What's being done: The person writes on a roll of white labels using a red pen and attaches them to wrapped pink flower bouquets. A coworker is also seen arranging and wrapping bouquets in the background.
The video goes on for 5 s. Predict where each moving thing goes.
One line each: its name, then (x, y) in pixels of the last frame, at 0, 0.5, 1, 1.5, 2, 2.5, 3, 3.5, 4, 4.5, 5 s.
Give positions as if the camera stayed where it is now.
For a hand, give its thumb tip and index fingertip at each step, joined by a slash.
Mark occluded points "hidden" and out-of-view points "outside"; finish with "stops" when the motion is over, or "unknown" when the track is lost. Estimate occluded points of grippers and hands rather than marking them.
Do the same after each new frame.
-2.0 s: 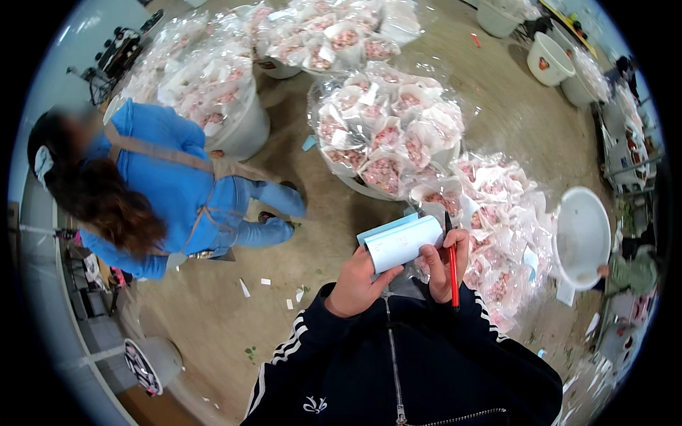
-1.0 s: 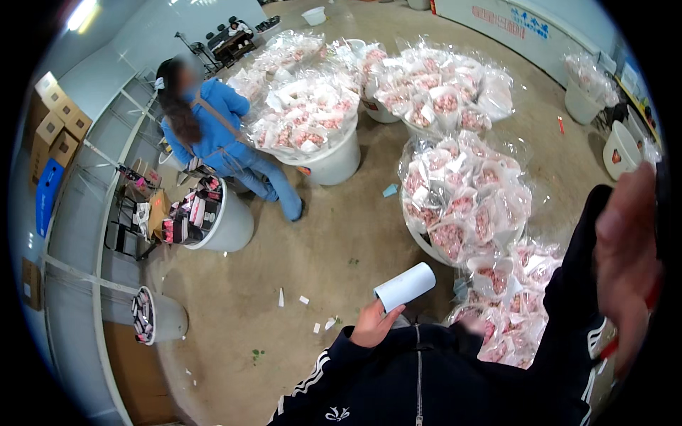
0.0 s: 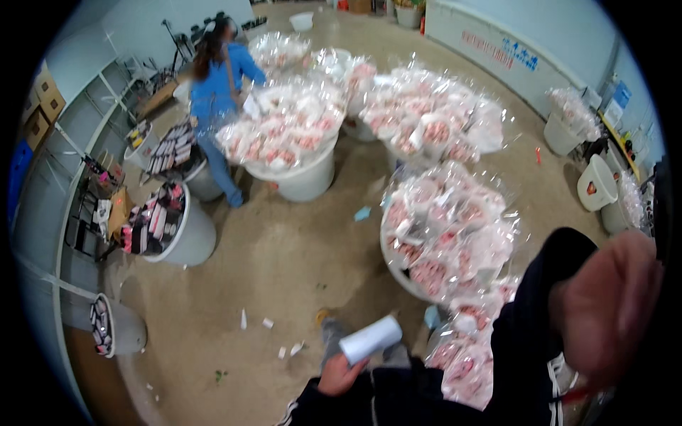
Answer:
roll of white labels: (370, 339) (258, 249) (289, 210) (321, 202) (313, 220) (340, 233) (280, 246) (377, 292) (379, 312) (310, 317) (304, 329)
red pen: (584, 392) (289, 259) (309, 226) (339, 221) (349, 248) (337, 264) (335, 282) (434, 337) (428, 333) (406, 318) outside
left hand: (367, 361)/(363, 349) (257, 268)/(263, 259) (279, 224)/(288, 222) (312, 219)/(320, 211) (300, 216)/(310, 215) (326, 225)/(337, 229) (268, 241)/(277, 243) (363, 293)/(371, 290) (367, 321)/(373, 310) (302, 327)/(307, 315) (297, 339)/(301, 330)
right hand: (601, 255)/(643, 214) (273, 249)/(288, 243) (295, 215)/(307, 211) (332, 200)/(345, 202) (349, 229)/(358, 237) (341, 245)/(351, 250) (339, 265)/(350, 266) (433, 323)/(439, 322) (411, 322)/(422, 316) (370, 313)/(383, 305) unknown

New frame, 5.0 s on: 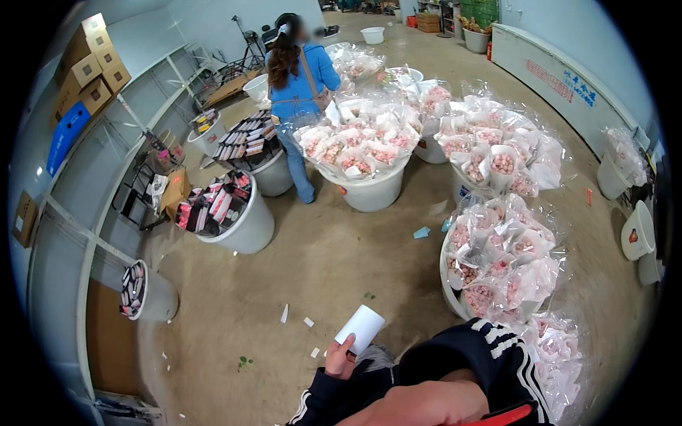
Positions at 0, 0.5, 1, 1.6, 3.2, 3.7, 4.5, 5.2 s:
roll of white labels: (359, 329) (351, 300) (378, 303) (385, 326) (507, 312) (504, 318) (516, 325) (479, 345)
red pen: (501, 417) (464, 297) (434, 313) (432, 339) (516, 253) (514, 245) (520, 246) (497, 419)
left hand: (351, 337)/(355, 329) (344, 320)/(343, 304) (373, 335)/(374, 320) (381, 351)/(384, 336) (501, 306)/(503, 310) (501, 310)/(502, 313) (514, 320)/(512, 325) (474, 334)/(477, 337)
right hand: outside (424, 286)/(446, 270) (406, 308)/(417, 288) (407, 329)/(414, 314) (516, 245)/(516, 244) (515, 239)/(515, 238) (523, 241)/(523, 235) (505, 407)/(503, 406)

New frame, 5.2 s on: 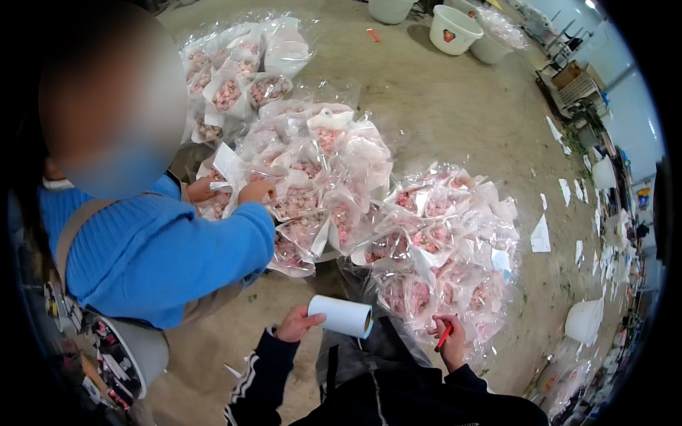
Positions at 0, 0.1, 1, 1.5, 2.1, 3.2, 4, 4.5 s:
roll of white labels: (340, 316) (339, 316) (379, 346) (412, 311) (378, 289) (368, 307) (391, 290) (395, 289)
red pen: (444, 335) (440, 340) (427, 292) (431, 284) (509, 249) (417, 306) (440, 290) (442, 288)
left hand: (321, 317)/(331, 309) (321, 318)/(331, 312) (359, 351)/(363, 339) (396, 315)/(399, 306) (361, 297)/(364, 287) (367, 331)/(362, 314) (396, 308)/(389, 290) (389, 306)/(389, 292)
right hand: (440, 321)/(439, 318) (437, 325)/(437, 319) (433, 274)/(434, 270) (438, 266)/(438, 265) (498, 235)/(497, 230) (391, 304)/(391, 294) (414, 284)/(413, 273) (417, 285)/(415, 270)

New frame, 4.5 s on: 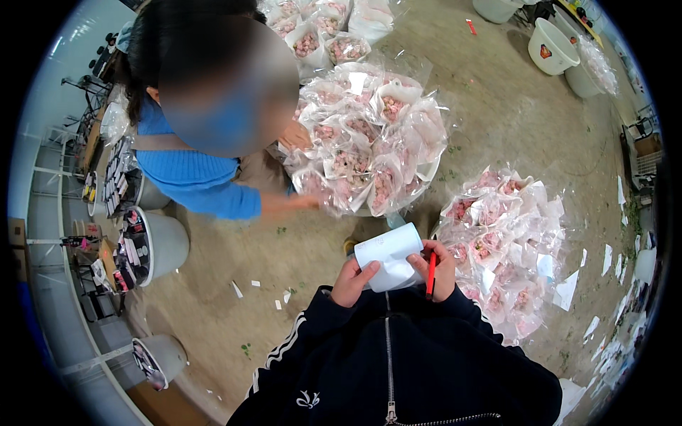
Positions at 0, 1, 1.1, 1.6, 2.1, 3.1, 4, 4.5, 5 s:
roll of white labels: (388, 252) (384, 240) (384, 241) (400, 249) (393, 254) (408, 257) (409, 264) (405, 262) (403, 263)
red pen: (432, 273) (441, 268) (437, 272) (444, 275) (440, 277) (470, 315) (465, 319) (468, 305) (475, 298)
left hand: (375, 264)/(383, 253) (378, 258)/(379, 241) (374, 258)/(378, 242) (382, 254)/(389, 240) (381, 265)/(385, 248) (393, 296)/(401, 275) (394, 304)/(400, 280) (390, 301)/(399, 274) (389, 301)/(400, 274)
right hand: (410, 258)/(415, 245) (421, 247)/(426, 240) (414, 250)/(421, 250) (427, 253)/(435, 256) (420, 258)/(428, 258) (406, 283)/(424, 297) (404, 285)/(425, 300) (423, 269)/(438, 289) (428, 261)/(443, 280)

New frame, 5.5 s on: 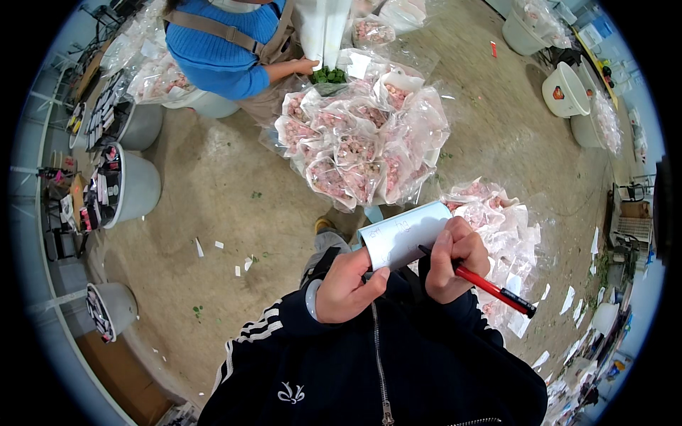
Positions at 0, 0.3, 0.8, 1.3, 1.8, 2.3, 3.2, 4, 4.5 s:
roll of white labels: (405, 235) (405, 233) (385, 216) (336, 184) (342, 164) (357, 170) (367, 185) (368, 175) (371, 180)
red pen: (481, 282) (482, 280) (480, 250) (426, 242) (371, 210) (381, 205) (397, 213) (399, 217) (405, 212)
left hand: (384, 273)/(397, 249) (383, 267)/(397, 248) (357, 239)/(371, 215) (319, 206)/(324, 188) (321, 191)/(333, 175) (334, 194)/(347, 179) (341, 207)/(357, 192) (343, 195)/(361, 178) (350, 196)/(368, 180)
right hand: (439, 234)/(452, 256) (436, 233)/(450, 256) (480, 193)/(466, 187) (423, 192)/(434, 192) (394, 212)/(398, 191) (391, 208)/(406, 170) (416, 199)/(414, 176) (423, 206)/(424, 190) (428, 195)/(448, 166)

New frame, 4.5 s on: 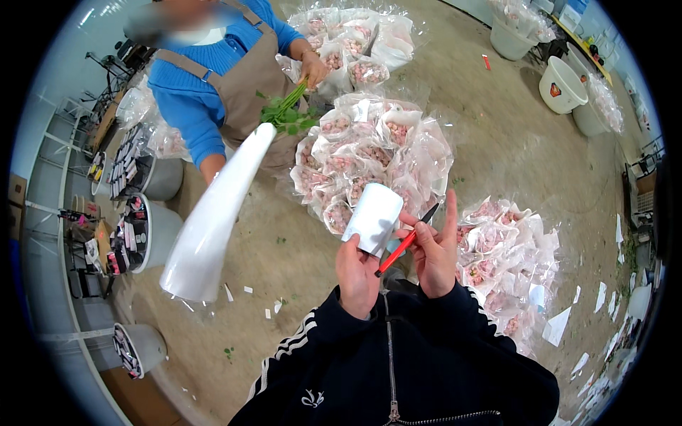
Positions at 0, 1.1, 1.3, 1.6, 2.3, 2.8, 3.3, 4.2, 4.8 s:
roll of white labels: (373, 218) (361, 302) (378, 279) (410, 236) (461, 260) (461, 316) (434, 329) (498, 363) (523, 349)
red pen: (405, 243) (441, 303) (450, 324) (460, 375) (476, 351) (458, 368) (425, 373) (500, 386) (526, 369)
left hand: (355, 235)/(371, 219) (344, 311)/(353, 299) (359, 285)/(368, 273) (391, 239)/(399, 229) (448, 252)/(457, 248) (431, 312)/(450, 308) (411, 327)/(429, 320) (488, 370)/(489, 361) (517, 359)/(519, 346)
right hand: (421, 225)/(440, 195) (422, 282)/(419, 286) (441, 302)/(434, 312) (453, 350)/(461, 355) (488, 321)/(486, 331) (462, 344)/(481, 342) (437, 351)/(437, 359) (504, 373)/(504, 372) (527, 358)/(529, 357)

